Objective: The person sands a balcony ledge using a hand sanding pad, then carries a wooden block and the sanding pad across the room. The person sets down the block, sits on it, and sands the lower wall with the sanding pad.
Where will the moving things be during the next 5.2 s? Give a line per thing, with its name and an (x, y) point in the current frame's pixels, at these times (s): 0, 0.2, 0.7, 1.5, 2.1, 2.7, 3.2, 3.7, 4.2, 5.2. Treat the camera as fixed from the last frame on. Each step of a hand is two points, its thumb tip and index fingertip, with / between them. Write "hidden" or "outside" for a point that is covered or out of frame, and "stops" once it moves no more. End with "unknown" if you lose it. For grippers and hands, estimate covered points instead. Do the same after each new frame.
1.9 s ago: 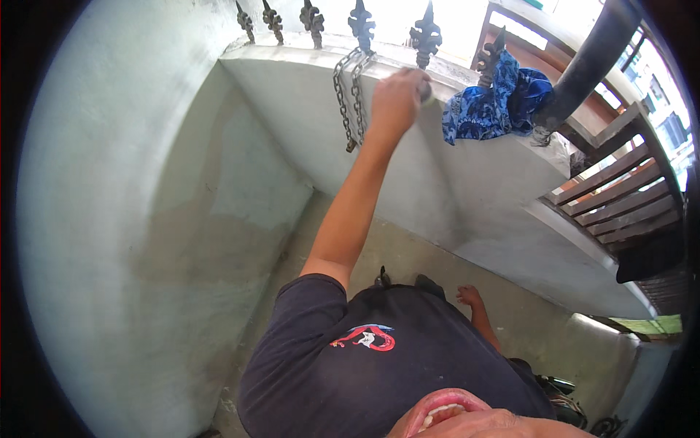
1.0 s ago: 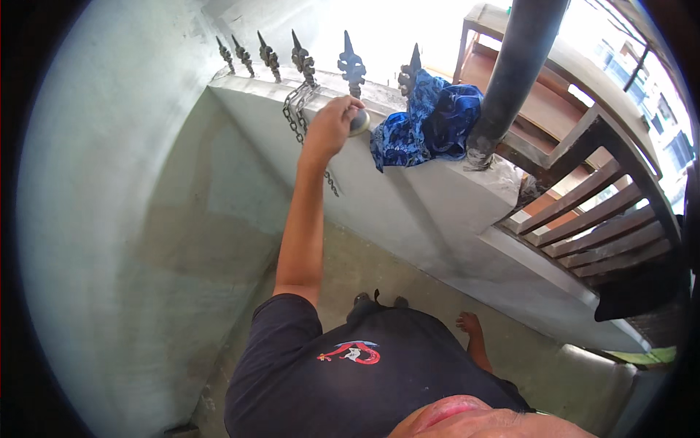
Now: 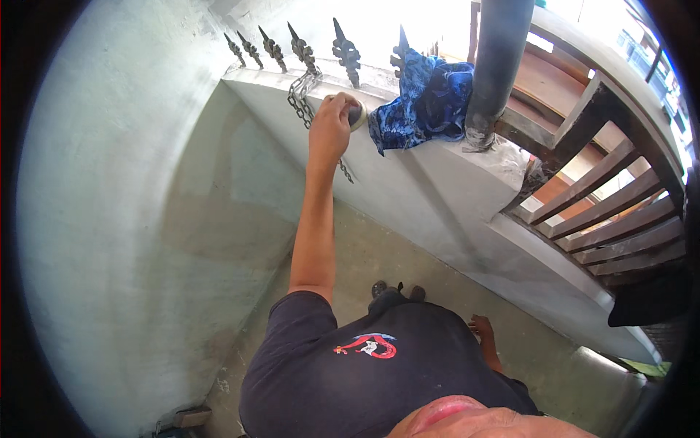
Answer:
round hand sanding pad: (354, 114) (356, 117) (358, 118) (345, 110) (343, 107) (343, 105) (355, 113) (339, 109) (357, 111) (356, 106)
left hand: (347, 105)/(353, 104) (345, 107)/(352, 106) (348, 111)/(355, 109) (344, 105)/(351, 101) (340, 99)/(349, 97) (338, 98)/(346, 96) (343, 102)/(352, 99) (332, 102)/(342, 100) (343, 99)/(355, 97) (346, 99)/(355, 99)
right hand: (474, 314)/(472, 318) (474, 311)/(472, 315) (474, 313)/(471, 317) (471, 308)/(470, 312) (472, 307)/(470, 310) (469, 303)/(468, 307) (469, 303)/(468, 307) (469, 304)/(468, 308) (471, 300)/(470, 304) (467, 298)/(466, 302)

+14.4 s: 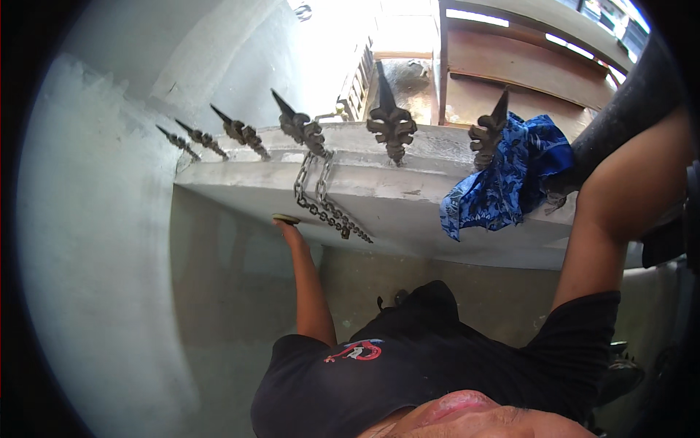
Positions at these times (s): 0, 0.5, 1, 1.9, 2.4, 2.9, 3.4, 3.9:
round hand sanding pad: (285, 219) (308, 245) (397, 269) (583, 294) (625, 307) (652, 295) (667, 286) (678, 296)
left hand: (273, 220)/(284, 216) (320, 220)/(326, 219) (437, 239)/(435, 243) (594, 288)/(586, 288) (632, 297)/(628, 305) (657, 285)/(655, 292) (671, 279)/(667, 284) unknown

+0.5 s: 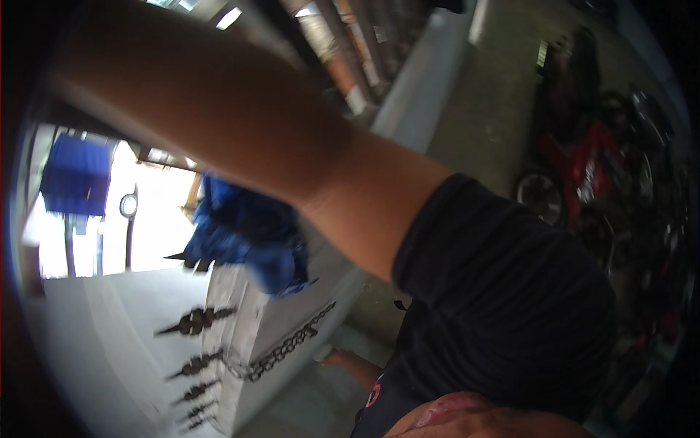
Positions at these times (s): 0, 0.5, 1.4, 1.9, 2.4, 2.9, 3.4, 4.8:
round hand sanding pad: (324, 353) (370, 287) (473, 87) (505, 37) (504, 0) outside outside outside
left hand: (304, 336)/(306, 328) (355, 239)/(361, 239) (471, 72)/(469, 80) (498, 26)/(504, 33) outside outside outside outside

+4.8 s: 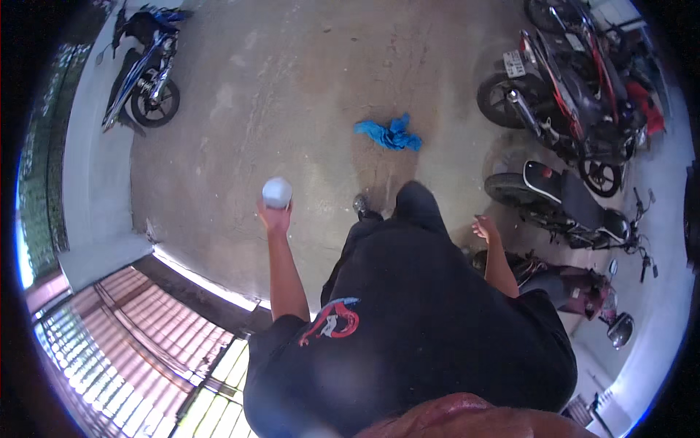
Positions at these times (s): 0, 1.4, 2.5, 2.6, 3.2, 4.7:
round hand sanding pad: (277, 193) outside outside outside outside outside
left hand: (260, 196)/(271, 187) outside outside outside outside outside
right hand: (474, 215)/(472, 220) (480, 39)/(482, 43) unknown

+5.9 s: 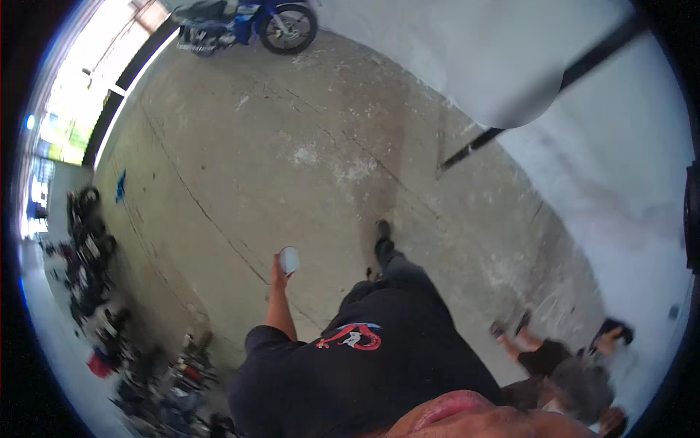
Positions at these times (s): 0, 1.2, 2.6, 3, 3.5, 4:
round hand sanding pad: (289, 260) (89, 176) (67, 96) (110, 149) (109, 158) (99, 157)
brown wooden block: hidden (304, 102) hidden (155, 62) (134, 78) (117, 98)
left hand: (274, 252)/(282, 251) (86, 187)/(83, 172) (65, 99)/(65, 96) (105, 154)/(109, 151) (105, 163)/(109, 160) (96, 158)/(99, 161)
right hand: (535, 323)/(547, 332) (299, 80)/(315, 76) (194, 66)/(202, 61) (152, 56)/(158, 51) (132, 72)/(136, 67) (114, 94)/(118, 89)

